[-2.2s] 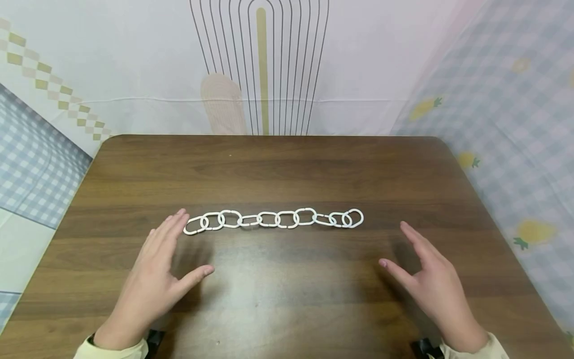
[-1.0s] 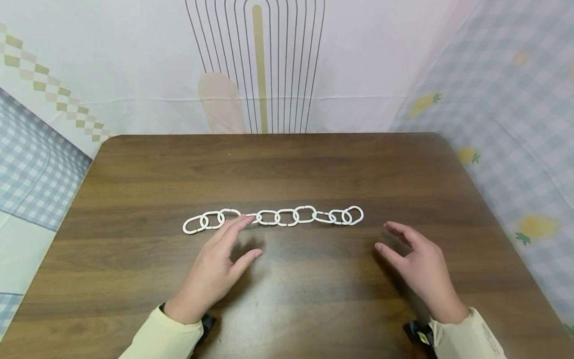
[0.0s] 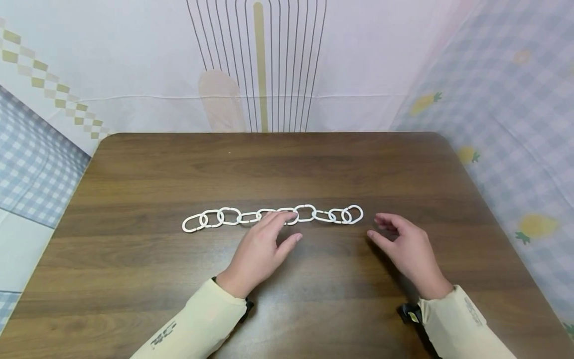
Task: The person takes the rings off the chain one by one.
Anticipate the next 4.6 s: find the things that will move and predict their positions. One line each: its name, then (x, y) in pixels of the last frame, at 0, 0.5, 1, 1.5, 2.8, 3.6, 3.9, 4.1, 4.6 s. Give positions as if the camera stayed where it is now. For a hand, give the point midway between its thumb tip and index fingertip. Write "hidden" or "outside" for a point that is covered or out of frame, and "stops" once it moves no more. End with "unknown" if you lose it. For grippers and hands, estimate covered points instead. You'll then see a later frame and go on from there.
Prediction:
left hand: (301, 225) (313, 222) (324, 217) (330, 213) (337, 208) (332, 205) (336, 203) (337, 204) (338, 209)
right hand: (374, 225) (369, 221) (366, 219) (366, 216) (362, 213) stops

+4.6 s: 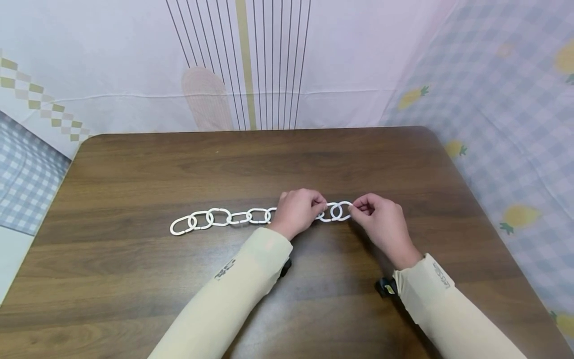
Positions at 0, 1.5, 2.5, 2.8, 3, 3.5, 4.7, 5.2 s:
white plastic ring chain: (258, 215) (257, 217) (256, 219) (255, 219) (254, 219) (250, 219) (239, 222) (237, 221)
white plastic ring: (342, 211) (335, 222) (334, 226) (333, 225) (333, 227) (335, 224) (364, 196) (371, 193)
white plastic ring: (331, 211) (328, 214) (326, 213) (324, 213) (321, 212) (318, 210) (309, 205) (307, 203)
white plastic ring: (320, 215) (316, 224) (315, 224) (313, 224) (310, 223) (307, 221) (301, 217) (299, 216)
left hand: (329, 206) (322, 210) (320, 210) (318, 209) (316, 209) (313, 207) (303, 206) (300, 205)
right hand: (353, 208) (347, 222) (346, 227) (344, 228) (344, 229) (348, 223) (375, 196) (381, 192)

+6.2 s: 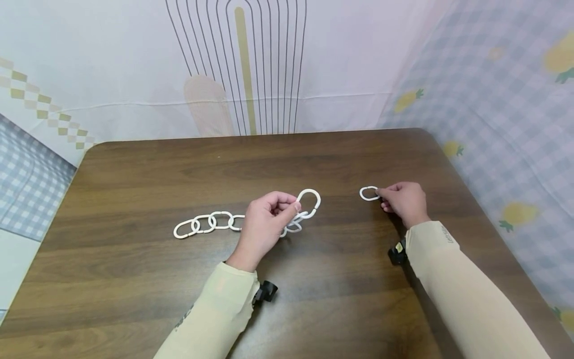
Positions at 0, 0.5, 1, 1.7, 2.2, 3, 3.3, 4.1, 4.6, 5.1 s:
white plastic ring: (308, 202) (309, 203) (310, 200) (311, 197) (307, 194) (305, 193) (302, 192) (293, 189) (285, 189) (280, 190)
white plastic ring: (300, 216) (300, 216) (301, 213) (303, 210) (300, 209) (300, 207) (298, 205) (297, 200) stops
left hand: (302, 206) (302, 205) (303, 203) (304, 200) (301, 198) (299, 196) (296, 195) (287, 192) (280, 190) (274, 190)
right hand: (381, 193) (372, 198) (349, 204) (310, 222) (296, 219) (291, 216) (292, 214) (300, 210) stops

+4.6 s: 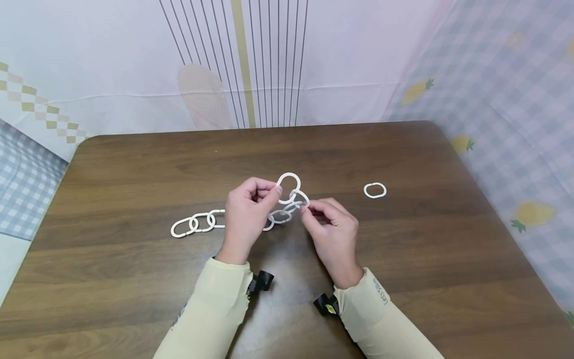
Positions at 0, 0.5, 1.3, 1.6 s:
white plastic ring: (288, 187) (283, 188) (273, 184) (267, 184)
left hand: (282, 189) (277, 188) (267, 185) (260, 185)

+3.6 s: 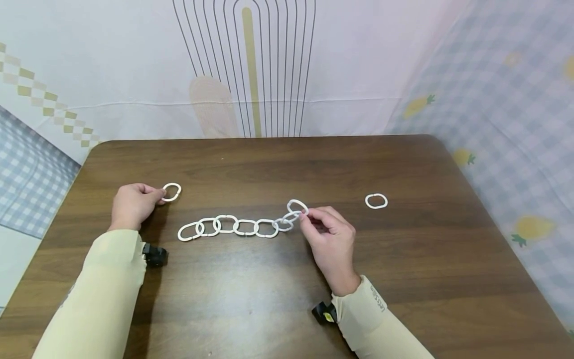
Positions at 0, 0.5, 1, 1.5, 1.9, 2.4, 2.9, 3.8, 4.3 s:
white plastic ring: (170, 192) (170, 195) (175, 197) (182, 198) stops
left hand: (166, 195) (164, 201) (170, 205) (176, 204) (179, 204) (177, 202) (188, 195) (227, 195) (256, 204)

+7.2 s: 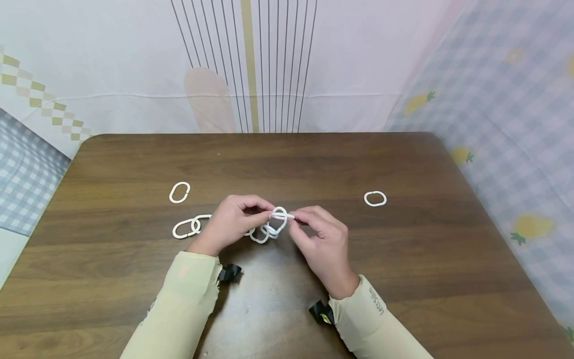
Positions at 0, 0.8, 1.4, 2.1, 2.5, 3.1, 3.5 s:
white plastic ring: (283, 215) (281, 219) (282, 218) (280, 217) (279, 217) (285, 213) (299, 204)
left hand: (277, 214) (271, 209) (267, 207) (264, 203) (262, 201) (255, 198) (255, 199)
right hand: (292, 218) (290, 220) (293, 219) (289, 221) (288, 222) (296, 213) (308, 206)

